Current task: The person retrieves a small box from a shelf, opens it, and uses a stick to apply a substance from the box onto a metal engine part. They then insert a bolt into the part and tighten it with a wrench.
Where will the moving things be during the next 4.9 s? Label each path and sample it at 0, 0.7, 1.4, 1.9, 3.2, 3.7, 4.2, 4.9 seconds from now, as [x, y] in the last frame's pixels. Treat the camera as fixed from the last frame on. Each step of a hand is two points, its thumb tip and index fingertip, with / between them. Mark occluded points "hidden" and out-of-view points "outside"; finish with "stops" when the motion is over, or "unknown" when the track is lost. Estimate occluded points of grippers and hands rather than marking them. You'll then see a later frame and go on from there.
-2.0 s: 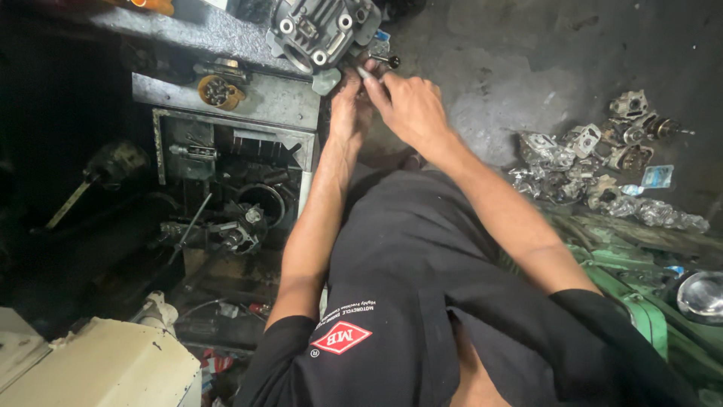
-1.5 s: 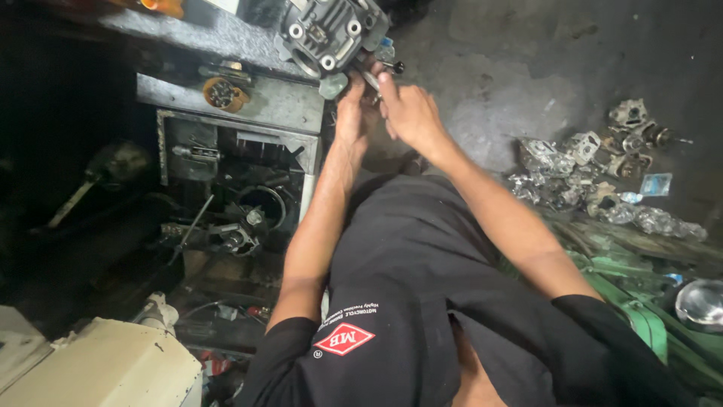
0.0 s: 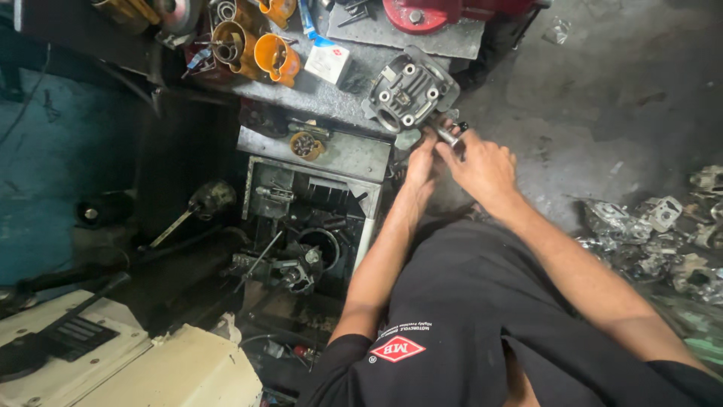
finned metal cylinder head: [411, 93] [412, 90] [416, 89] [418, 87] [424, 88] [419, 86] [426, 87] [428, 91]
long silver bolt: [446, 136] [448, 134] [449, 131] [455, 130] [456, 128] [452, 125] [464, 127] [462, 132]
left hand: [428, 128]/[444, 118] [430, 127]/[448, 118] [433, 123]/[450, 115] [433, 121]/[454, 116] [437, 120]/[456, 115] [436, 118]/[458, 116] [443, 117]/[463, 114] [447, 124]/[461, 116]
right hand: [445, 146]/[467, 148] [451, 142]/[469, 145] [461, 136]/[476, 141] [454, 139]/[471, 134] [464, 136]/[481, 136] [459, 132]/[470, 142] [469, 123]/[470, 146] [467, 143]/[485, 142]

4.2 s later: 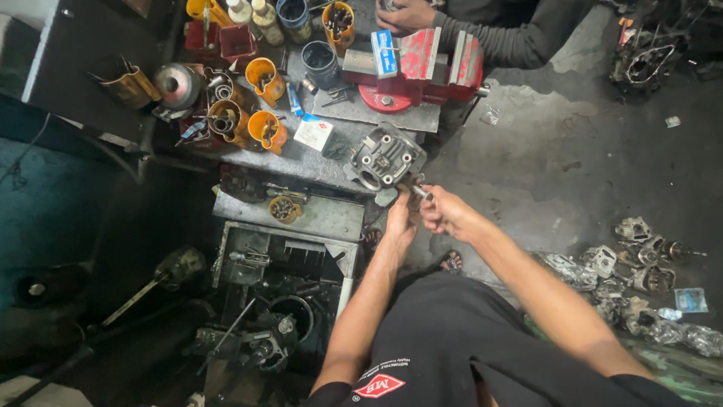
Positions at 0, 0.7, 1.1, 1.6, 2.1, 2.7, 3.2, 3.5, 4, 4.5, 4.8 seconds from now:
finned metal cylinder head: [386, 159] [388, 163] [394, 162] [404, 161] [387, 169] [466, 232] [467, 238] [454, 232] [463, 250] [453, 243] [448, 233]
long silver bolt: [421, 192] [420, 196] [425, 194] [431, 197] [415, 203] [390, 213] [395, 235] [480, 297] hidden hidden hidden
left hand: [403, 184]/[420, 181] [408, 190]/[419, 183] [415, 194]/[429, 193] [419, 198]/[381, 144] [398, 190]/[357, 160] [451, 232]/[480, 234] [410, 233]/[449, 222] [458, 267]/[416, 205] [464, 287]/[451, 221] [455, 263]/[433, 205] [453, 256]/[426, 201]
right hand: [425, 188]/[429, 208] [425, 205]/[441, 204] [430, 199]/[442, 200] [429, 201]/[443, 203] [469, 203]/[464, 189] [504, 209]/[502, 193] [538, 205]/[533, 197] [553, 324]/[513, 291] [489, 397]/[505, 356] [445, 321]/[486, 310] [443, 295]/[484, 301]

